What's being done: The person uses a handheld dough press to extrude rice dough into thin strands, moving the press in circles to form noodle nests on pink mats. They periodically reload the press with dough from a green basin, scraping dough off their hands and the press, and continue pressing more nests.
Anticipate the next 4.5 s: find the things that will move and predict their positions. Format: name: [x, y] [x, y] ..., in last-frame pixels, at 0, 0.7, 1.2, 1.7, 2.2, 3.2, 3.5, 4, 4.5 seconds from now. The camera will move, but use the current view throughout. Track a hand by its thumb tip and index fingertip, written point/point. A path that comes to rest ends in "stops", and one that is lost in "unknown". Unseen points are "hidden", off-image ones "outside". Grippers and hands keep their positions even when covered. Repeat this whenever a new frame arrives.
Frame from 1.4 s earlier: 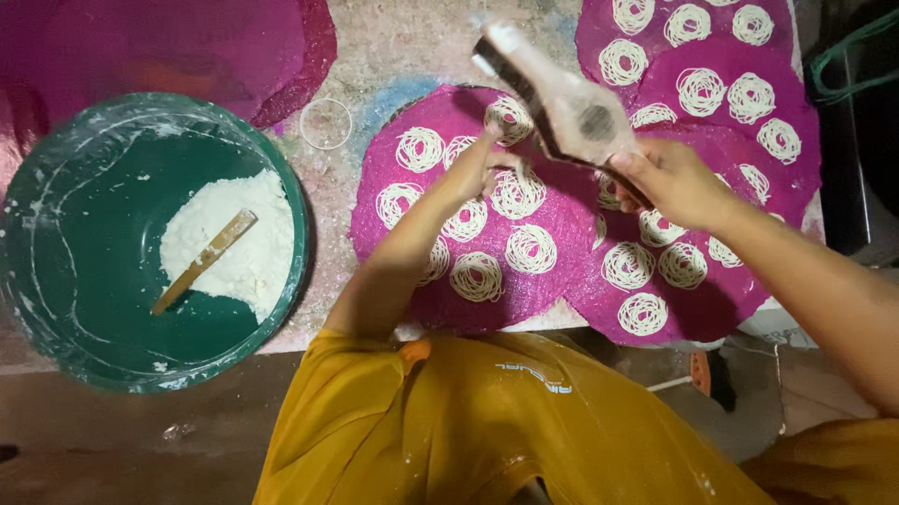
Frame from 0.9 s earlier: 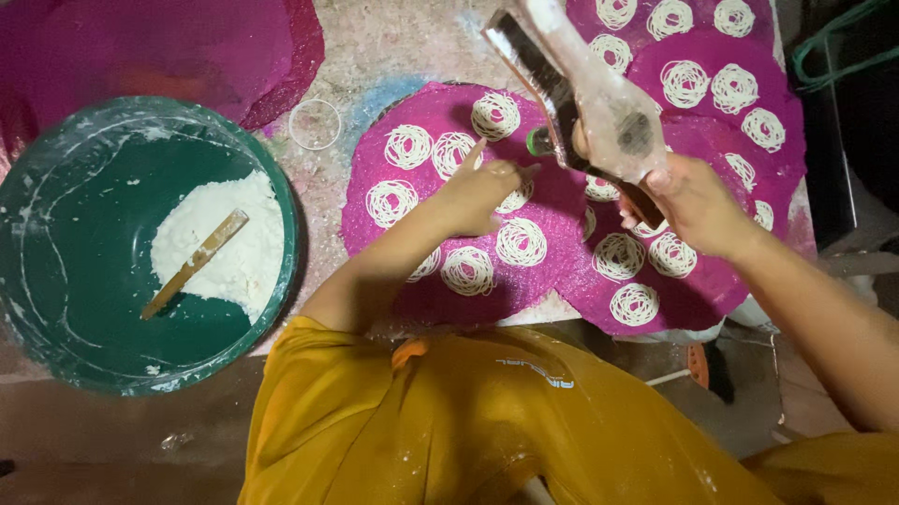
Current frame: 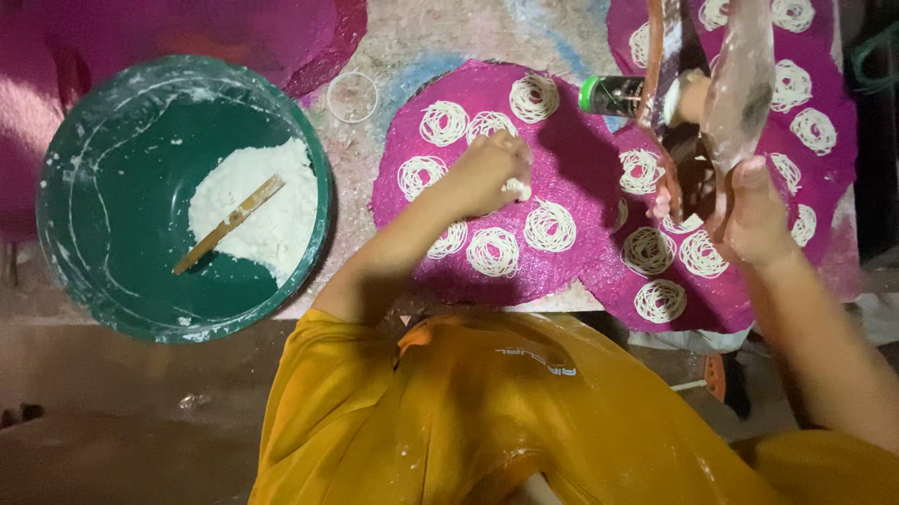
wooden handheld dough press: [702, 105] [716, 119] [582, 141] [575, 124] [573, 102] [626, 135] [634, 144] [639, 127] [654, 104]
left hand: [518, 197]/[526, 181] [212, 158]/[194, 117] [439, 54]/[480, 56] [448, 48]/[476, 69] [451, 30]/[483, 45] [506, 35]/[539, 66] [515, 51]/[543, 84] [523, 42]/[553, 66] [568, 106]/[577, 120]
right hand: [765, 162]/[677, 162] [769, 184]/[683, 174] [635, 149]/[643, 213] [616, 139]/[639, 176] [615, 125]/[627, 145] [675, 153]/[682, 203] [674, 162]/[686, 204] [683, 149]/[696, 172] [695, 139]/[700, 172]

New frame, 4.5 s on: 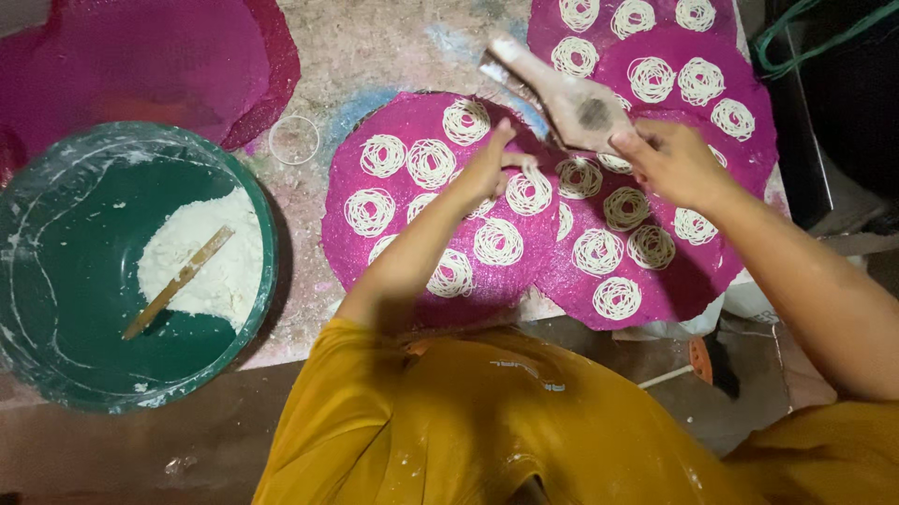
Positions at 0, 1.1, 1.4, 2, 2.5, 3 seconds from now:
wooden handheld dough press: [579, 109] [519, 96] [541, 93] [574, 65] [671, 74] [340, 76]
left hand: [504, 120]/[518, 131] [436, 24]/[443, 50] [453, 20]/[468, 42] [501, 90]/[501, 93] [416, 102]/[418, 42] [193, 329]/[160, 302]
right hand: [619, 138]/[632, 167] [562, 96]/[578, 132] [588, 99]/[606, 137] [619, 91]/[606, 121] [670, 151]/[626, 168] [370, 131]/[378, 137]

